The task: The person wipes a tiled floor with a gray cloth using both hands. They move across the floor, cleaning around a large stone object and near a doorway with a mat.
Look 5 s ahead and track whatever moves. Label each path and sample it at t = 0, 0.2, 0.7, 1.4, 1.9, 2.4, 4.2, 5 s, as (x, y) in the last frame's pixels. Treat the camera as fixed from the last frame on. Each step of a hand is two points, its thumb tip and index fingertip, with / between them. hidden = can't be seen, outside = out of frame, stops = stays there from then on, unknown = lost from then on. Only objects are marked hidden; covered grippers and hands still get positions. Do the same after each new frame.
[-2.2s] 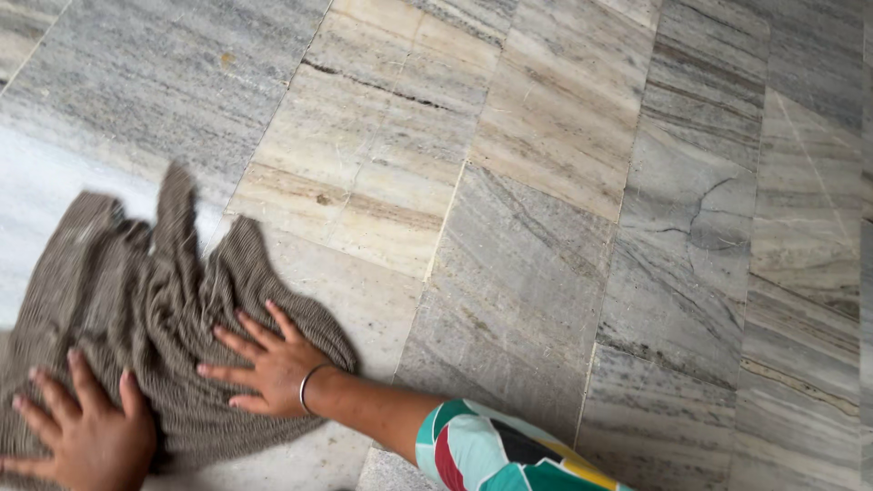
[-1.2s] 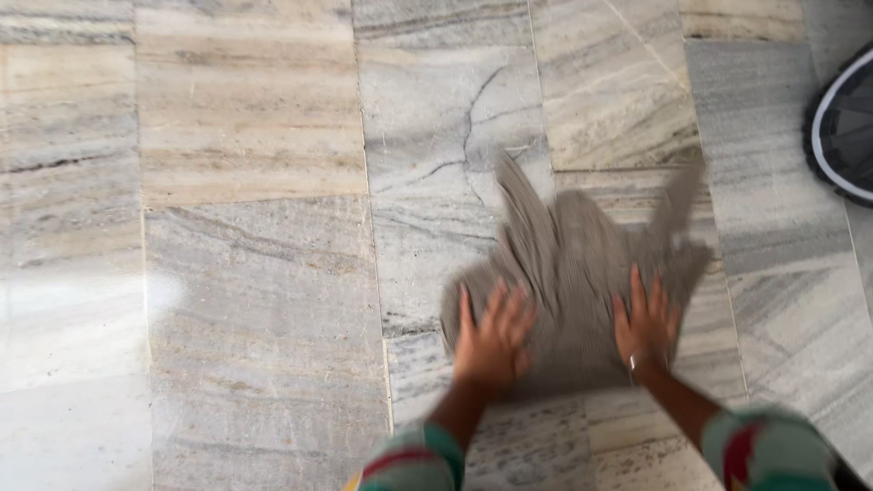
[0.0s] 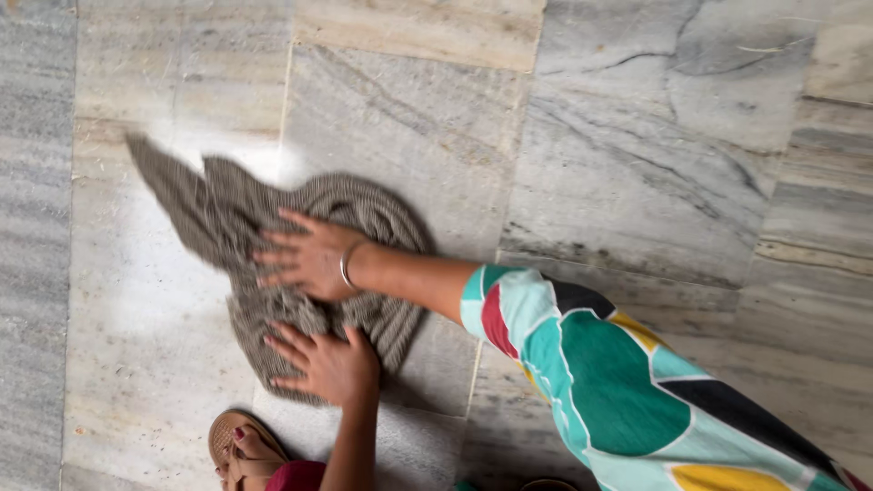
gray knitted cloth: (293, 266) (364, 276) (776, 262) (605, 292) (165, 256) (107, 461) (261, 479) outside
left hand: (345, 319)/(310, 325) (397, 320)/(364, 316) (699, 287)/(693, 230) (506, 283)/(489, 233) (117, 281)/(77, 254) outside unknown
right hand: (299, 294)/(259, 274) (370, 275)/(335, 246) outside (659, 299)/(709, 269) (212, 242)/(198, 193) outside/(105, 483) outside/(299, 471) outside

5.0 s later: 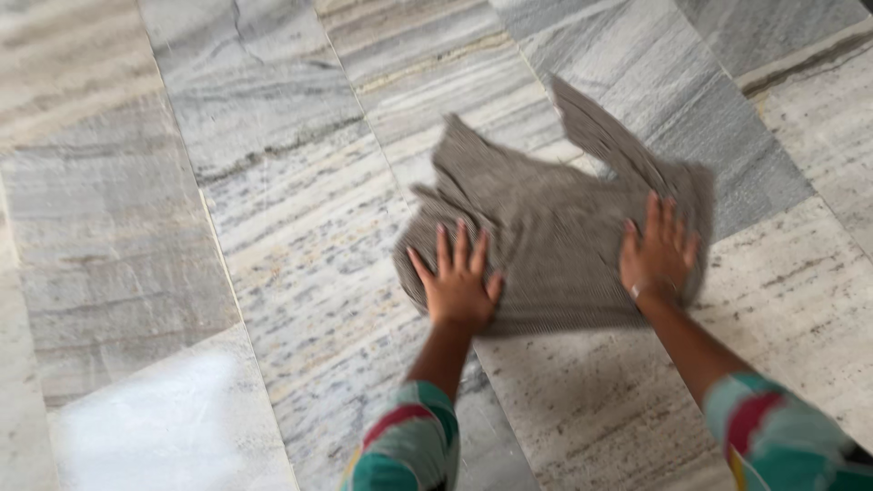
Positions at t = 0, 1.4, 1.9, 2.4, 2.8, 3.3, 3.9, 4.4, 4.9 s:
gray knitted cloth: (559, 239) (313, 468) (630, 331) (732, 476) (512, 405) (110, 472) outside outside outside
left hand: (503, 272)/(485, 231) (326, 490)/(290, 486) (591, 364)/(561, 314) outside/(669, 464) (481, 427)/(463, 375) outside/(54, 484) outside outside outside
right hand: (630, 222)/(659, 195) (335, 484)/(304, 440) (688, 307)/(724, 275) (778, 455)/(834, 443) (524, 400)/(563, 351) (153, 452)/(152, 387) outside outside outside

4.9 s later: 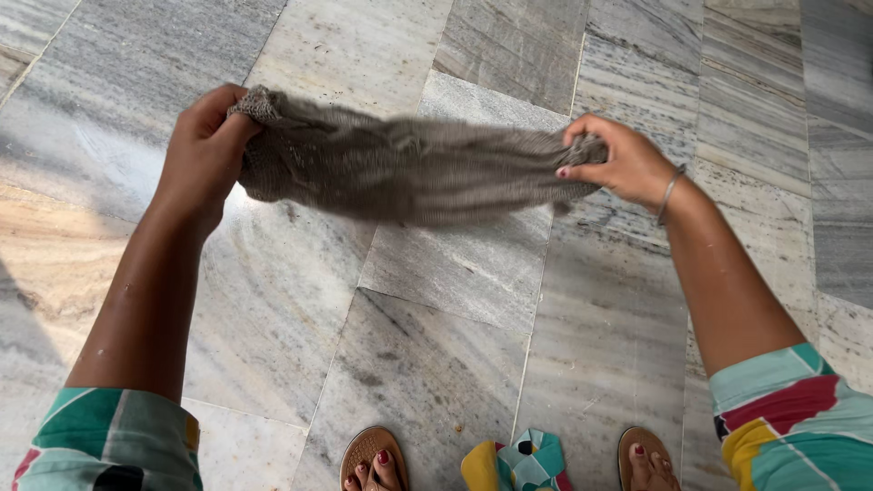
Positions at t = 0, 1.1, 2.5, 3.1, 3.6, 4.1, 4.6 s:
gray knitted cloth: (409, 166) (268, 134) (578, 252) (275, 322) (610, 340) outside outside
left hand: (253, 124)/(271, 124) (84, 276)/(31, 262) (36, 284)/outside (47, 269)/(7, 275) (532, 213)/(517, 199) outside/(679, 443) outside/(676, 449)
right hand: (557, 181)/(564, 162) (190, 116)/(219, 75) (548, 217)/(587, 215) (266, 354)/(269, 302) (596, 345)/(633, 330) outside outside

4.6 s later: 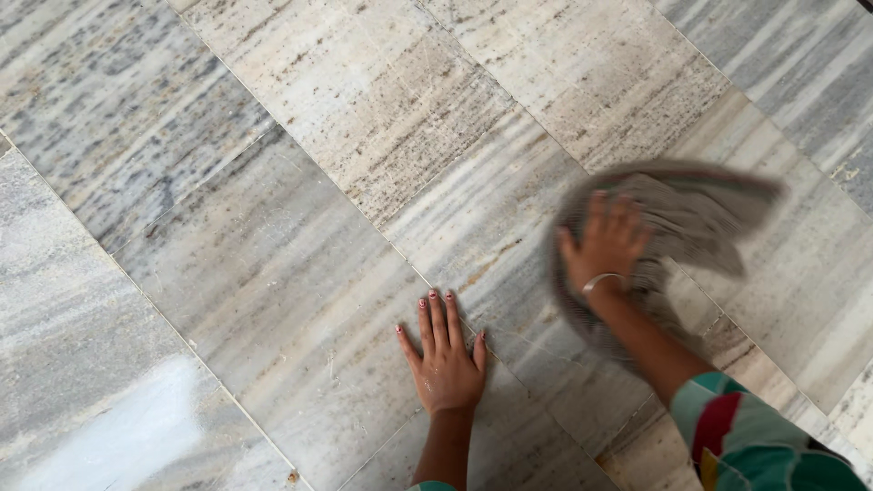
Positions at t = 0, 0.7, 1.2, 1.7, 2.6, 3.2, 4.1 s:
gray knitted cloth: (648, 239) (271, 267) (576, 156) (479, 218) (267, 356) (773, 203) (780, 335)
left hand: (481, 331)/(447, 293) (473, 342)/(434, 307) (472, 325)/(425, 298) (472, 324)/(427, 294) (471, 329)/(432, 297) (463, 326)/(418, 295) (358, 389)/(319, 366)
right hand: (561, 226)/(606, 189) (252, 293)/(214, 265) (609, 104)/(637, 70) unknown

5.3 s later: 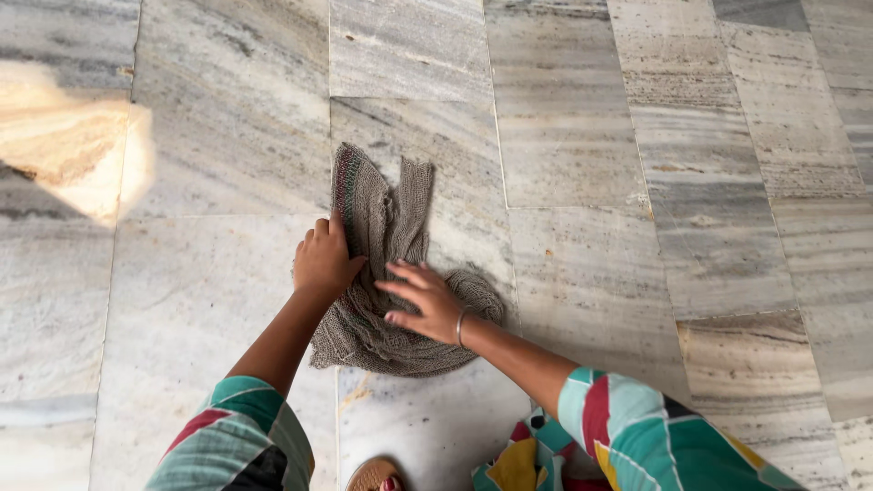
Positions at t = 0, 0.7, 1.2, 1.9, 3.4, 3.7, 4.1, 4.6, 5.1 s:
gray knitted cloth: (386, 280) (402, 198) (415, 84) (391, 227) (202, 122) outside (47, 227) (439, 107) (209, 178)
left hand: (361, 262)/(330, 215) (299, 71)/(295, 67) unknown
right hand: (390, 319)/(389, 277) (498, 104)/(489, 88) (551, 131)/(543, 95) (403, 323)/(396, 300) (122, 142)/(127, 91) outside (45, 213)/(11, 187) (436, 121)/(443, 95) (162, 224)/(145, 188)

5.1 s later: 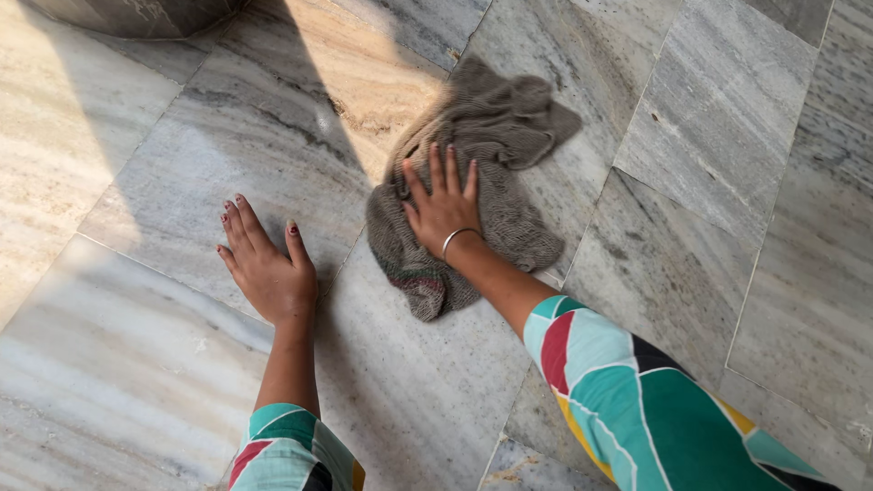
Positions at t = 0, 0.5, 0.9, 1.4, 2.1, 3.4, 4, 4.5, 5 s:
gray knitted cloth: (471, 184) (305, 389) (467, 359) (852, 318) (757, 348) (605, 417) outside outside (622, 422)
left hand: (289, 223)/(238, 199) (378, 206)/(333, 164) (521, 239)/(506, 197) (604, 284)/(602, 239) (603, 283)/(600, 239) outside/(798, 438) outside outside outside
right hand: (409, 204)/(412, 163) outside/(349, 473) (471, 336)/(464, 299) (850, 335)/outside (712, 306)/(745, 293) (628, 425)/(652, 387) outside outside outside/(597, 462)

